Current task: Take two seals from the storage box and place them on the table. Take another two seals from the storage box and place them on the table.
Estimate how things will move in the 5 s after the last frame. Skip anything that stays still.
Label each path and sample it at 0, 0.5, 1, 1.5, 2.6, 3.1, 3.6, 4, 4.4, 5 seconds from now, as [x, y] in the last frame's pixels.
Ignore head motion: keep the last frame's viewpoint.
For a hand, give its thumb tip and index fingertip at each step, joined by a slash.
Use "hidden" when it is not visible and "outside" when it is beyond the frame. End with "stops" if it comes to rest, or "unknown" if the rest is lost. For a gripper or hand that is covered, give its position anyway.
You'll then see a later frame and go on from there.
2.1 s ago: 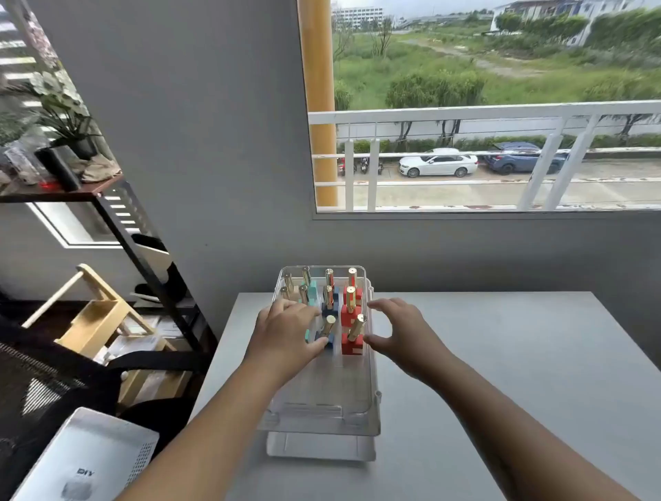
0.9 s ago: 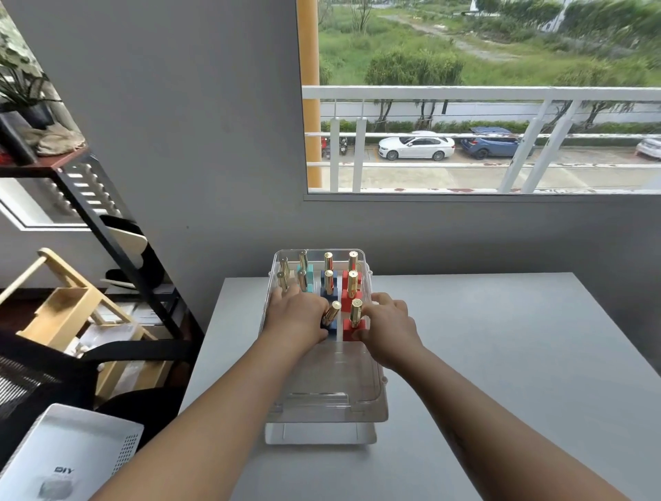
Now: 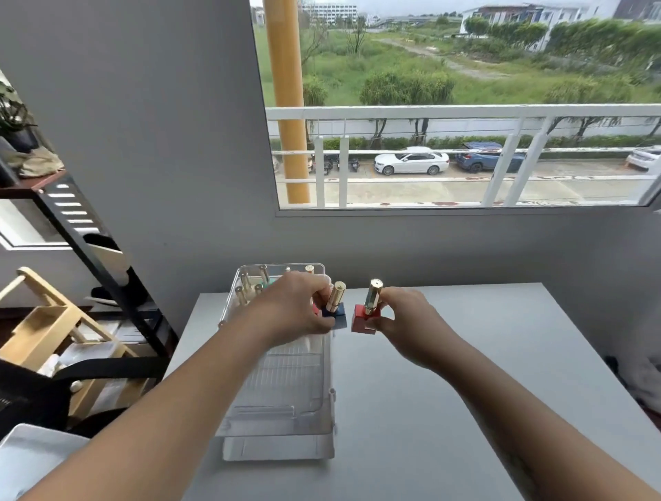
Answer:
dark blue seal with gold handle: [335, 308] [461, 349] [488, 401] [502, 424] [505, 429] stops
red seal with gold handle: [367, 311] [511, 361] [539, 411] [541, 426] [541, 436] stops
turquoise seal with gold handle: [257, 335] [257, 335] [257, 335] [257, 335] [257, 335] [257, 335] [257, 335] [255, 332] [262, 328] [393, 329]
beige seal with gold handle: hidden [233, 332] [233, 332] [233, 332] [233, 332] [233, 332] [234, 334] [238, 336] [235, 327] [353, 326]
left hand: [333, 321]/[326, 315] [459, 363]/[459, 355] [494, 415]/[488, 405] [508, 430]/[499, 427] [451, 406]/[434, 372] [227, 349]/[204, 311] [238, 347]/[242, 322] [239, 339]/[246, 328] [239, 334]/[243, 322] [355, 330]/[357, 319]
right hand: [367, 316]/[367, 318] [507, 366]/[512, 372] [534, 422]/[544, 424] [536, 429]/[540, 432] [450, 405]/[457, 406] [282, 335]/[280, 319] [264, 341]/[266, 324] [259, 344]/[262, 331] [265, 338]/[267, 327] [399, 341]/[399, 333]

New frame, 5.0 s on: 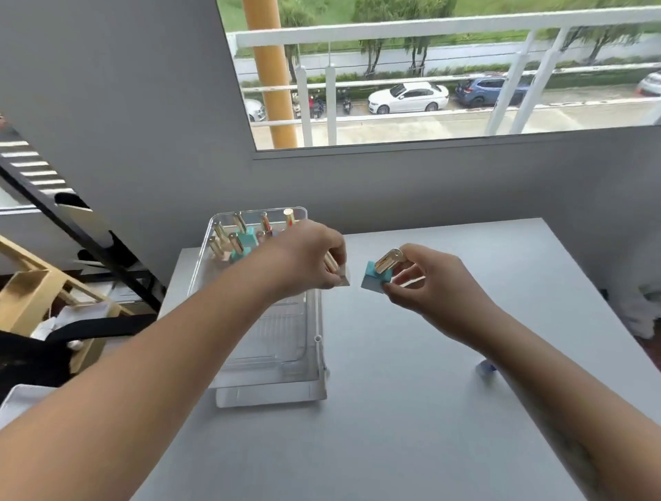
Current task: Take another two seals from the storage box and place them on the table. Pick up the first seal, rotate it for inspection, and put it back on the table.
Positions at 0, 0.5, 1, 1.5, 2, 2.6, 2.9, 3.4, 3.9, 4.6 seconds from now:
turquoise seal with gold handle: [379, 273] [500, 359] [481, 397] [447, 370] [439, 362] stops
beige seal with gold handle: [337, 272] [440, 325] [434, 384] [398, 369] [393, 366] [393, 366] [393, 366] [394, 365] [395, 374] [395, 387]
left hand: [338, 276]/[340, 264] [440, 334]/[445, 313] [441, 388]/[437, 364] [402, 370]/[394, 348] [400, 406]/[372, 376] [401, 406]/[366, 370] [397, 391]/[375, 363] [397, 381]/[385, 369] [395, 386]/[385, 379] [395, 397]/[387, 391]
right hand: [386, 285]/[386, 276] [502, 371]/[507, 367] [481, 409]/[481, 401] [447, 378]/[448, 375] [444, 395]/[451, 379] [446, 429]/[435, 399] [444, 427]/[435, 398] [445, 426]/[436, 398] [425, 393]/[421, 380] [405, 376]/[396, 374]

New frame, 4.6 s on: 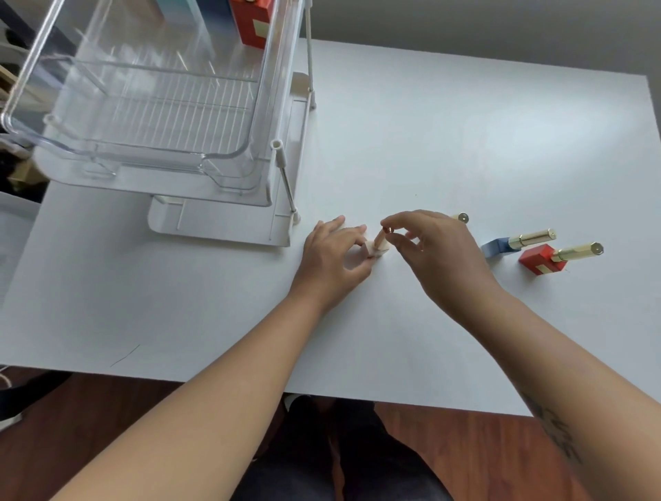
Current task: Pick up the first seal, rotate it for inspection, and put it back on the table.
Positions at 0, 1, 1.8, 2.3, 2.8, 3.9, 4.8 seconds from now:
beige seal with gold handle: [376, 246] [389, 260] [380, 242] [384, 227] [386, 215] [410, 230] [503, 235]
left hand: [372, 258]/[364, 251] [375, 260]/[378, 257] [365, 239]/[371, 236] [368, 227]/[374, 224] [372, 216]/[377, 213] [395, 230]/[400, 228] [490, 232]/[489, 233]
right hand: [392, 233]/[382, 230] [434, 243]/[430, 236] [427, 234]/[417, 217] [433, 210]/[424, 195] [430, 199]/[427, 171] [452, 196]/[441, 188] [555, 204]/[546, 212]

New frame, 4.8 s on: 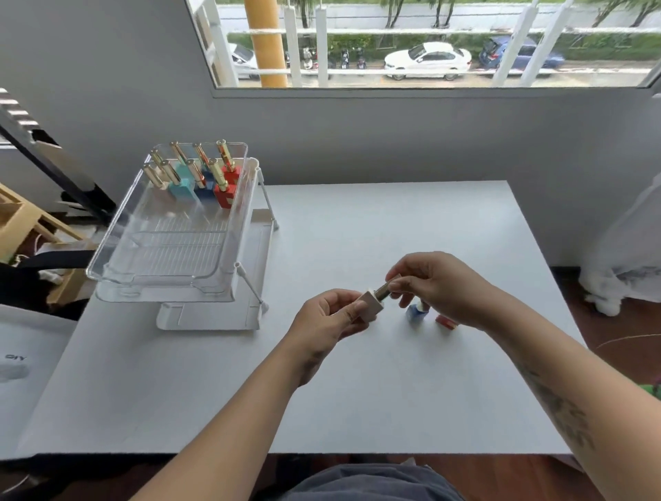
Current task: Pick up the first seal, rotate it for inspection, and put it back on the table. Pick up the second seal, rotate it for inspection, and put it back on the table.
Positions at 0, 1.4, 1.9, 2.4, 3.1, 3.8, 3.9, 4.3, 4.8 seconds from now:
beige seal with gold handle: [372, 303] [379, 301] [318, 288] [311, 293] [317, 287] stops
left hand: [364, 302]/[370, 302] [383, 312]/[373, 302] [305, 358]/[285, 331] [295, 369]/[274, 333] [330, 358]/[314, 321] [373, 320]/[351, 298] [374, 316]/[355, 298] [372, 312]/[363, 306] [376, 318]/[366, 308]
right hand: [394, 281]/[388, 286] [394, 286]/[386, 285] [325, 280]/[316, 278] [316, 288]/[311, 288] [379, 276]/[377, 269] [376, 300]/[367, 291] [379, 299]/[369, 292] [381, 295]/[376, 293] [377, 287]/[377, 283]

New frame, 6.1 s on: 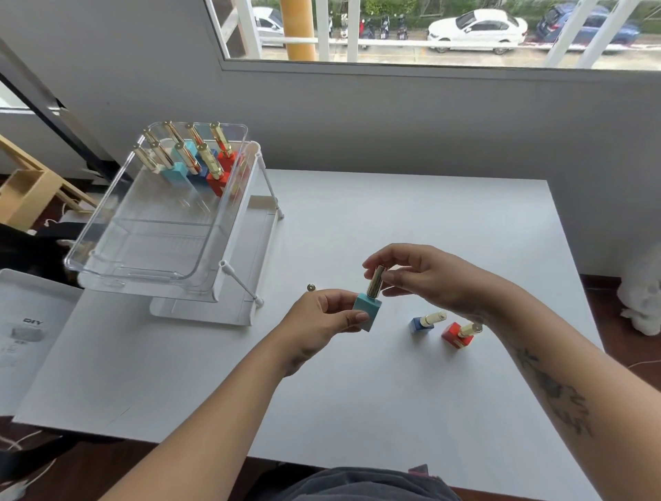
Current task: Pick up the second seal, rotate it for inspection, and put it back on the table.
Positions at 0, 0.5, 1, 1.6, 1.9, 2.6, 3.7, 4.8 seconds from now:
turquoise seal with gold handle: [368, 304] [370, 303] [373, 304] [376, 311] [373, 311] [374, 312] [364, 310] [340, 298]
left hand: [367, 314]/[372, 302] [369, 312]/[372, 299] [373, 314]/[375, 302] [374, 322]/[376, 310] [373, 322]/[373, 310] [373, 324]/[374, 312] [362, 322]/[361, 310] [287, 373]/[278, 332]
right hand: [384, 275]/[366, 271] [369, 277]/[379, 277] [379, 274]/[382, 274] [374, 280]/[390, 287] [386, 277]/[373, 265] [384, 289]/[374, 278] [370, 285]/[366, 287] [338, 296]/[334, 278]

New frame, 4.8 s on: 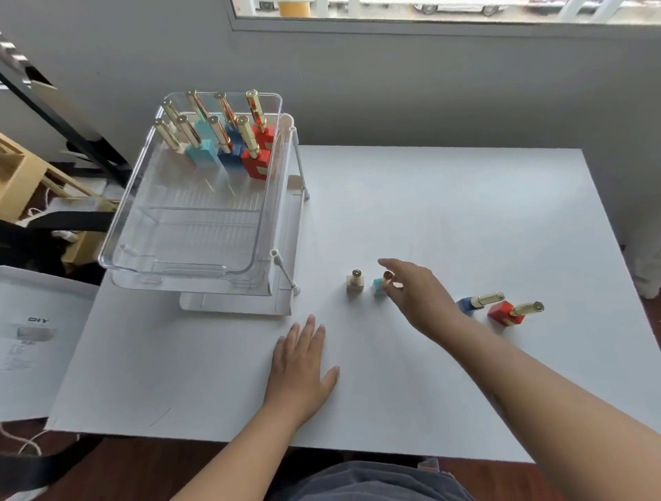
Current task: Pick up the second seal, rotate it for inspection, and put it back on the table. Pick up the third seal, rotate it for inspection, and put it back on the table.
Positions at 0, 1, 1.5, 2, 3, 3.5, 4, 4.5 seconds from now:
dark blue seal with gold handle: [475, 303] [475, 303] [474, 304] [471, 305] [430, 316] [423, 322] [416, 322] [414, 318]
left hand: [334, 362]/[319, 320] [443, 337]/[432, 302] [472, 311]/[456, 297] [477, 310]/[466, 307] [425, 324]/[432, 313] [416, 328]/[425, 318] [409, 326]/[419, 318] [406, 323]/[414, 313]
right hand: [386, 281]/[379, 262] [507, 297]/[502, 277] [499, 295]/[488, 282] [500, 290]/[493, 287] [456, 283]/[444, 262] [442, 288]/[434, 268] [432, 284]/[434, 272] [429, 277]/[428, 273]

